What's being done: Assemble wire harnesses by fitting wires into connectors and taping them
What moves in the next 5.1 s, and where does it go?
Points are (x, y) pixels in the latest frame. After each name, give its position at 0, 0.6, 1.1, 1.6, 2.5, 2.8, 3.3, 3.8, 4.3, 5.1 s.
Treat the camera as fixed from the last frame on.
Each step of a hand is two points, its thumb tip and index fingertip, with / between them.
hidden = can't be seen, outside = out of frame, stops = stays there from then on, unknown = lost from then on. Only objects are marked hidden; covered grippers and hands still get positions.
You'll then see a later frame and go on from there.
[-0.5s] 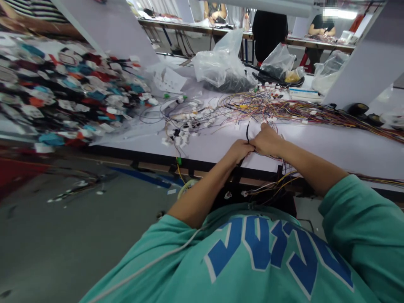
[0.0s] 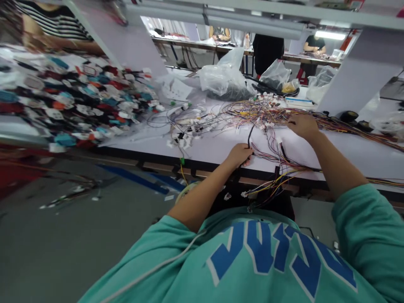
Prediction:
left hand: (252, 153)/(255, 153) (252, 153)/(252, 159) (252, 160)/(250, 152) (250, 159)/(251, 160) (249, 144)/(248, 143) (248, 142)/(246, 142) (251, 137)/(249, 135) (250, 134)/(246, 134) (250, 135)/(245, 134) (252, 138)/(249, 135)
right hand: (290, 124)/(288, 125) (297, 139)/(297, 140) (297, 140)/(298, 140) (300, 139)/(300, 135) (278, 135)/(272, 134) (266, 136)/(266, 135) (256, 131)/(259, 136) (268, 130)/(267, 134) (245, 190)/(247, 192) (257, 139)/(257, 138)

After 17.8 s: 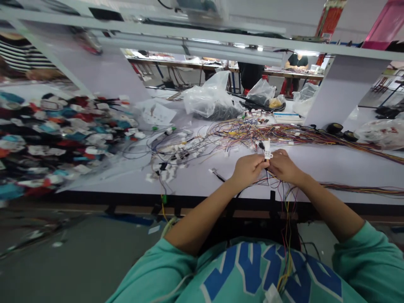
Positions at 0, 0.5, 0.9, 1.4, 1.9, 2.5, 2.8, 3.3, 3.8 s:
black tape roll: hidden (257, 174) (261, 175) (263, 176) (265, 177) (268, 178) (278, 170) (267, 178) (267, 179)
left hand: (267, 162)/(263, 169) (262, 153)/(260, 159) (268, 163)/(265, 167) (267, 164)/(264, 168) (269, 171)/(270, 172) (269, 161)/(267, 165) (270, 166)/(268, 169) (272, 156)/(267, 160) (270, 156)/(264, 160)
right hand: (267, 166)/(265, 168) (265, 176)/(264, 170) (269, 175)/(268, 169) (267, 185)/(261, 186) (271, 169)/(267, 172) (274, 190)/(268, 194) (281, 172)/(276, 169) (286, 169)/(284, 171) (286, 183)/(282, 181)

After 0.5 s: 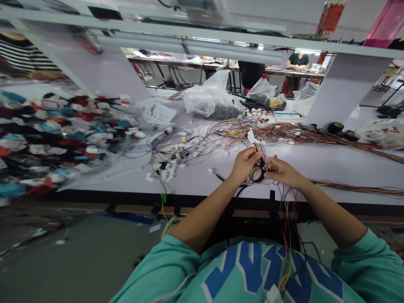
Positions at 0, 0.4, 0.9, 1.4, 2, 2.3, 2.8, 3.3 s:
black tape roll: (256, 173) (260, 175) (263, 176) (265, 177) (267, 178) (278, 170) (266, 178) (266, 179)
left hand: (262, 153)/(260, 159) (268, 163)/(264, 166) (267, 164)/(263, 168) (269, 170)/(269, 172) (269, 161)/(266, 164) (270, 166)/(268, 168) (272, 156)/(267, 159) (270, 155)/(263, 159)
right hand: (264, 176)/(264, 170) (269, 174)/(268, 169) (267, 184)/(261, 185) (270, 169)/(266, 172) (274, 190)/(267, 194) (280, 172)/(276, 168) (286, 169)/(284, 171) (286, 183)/(282, 181)

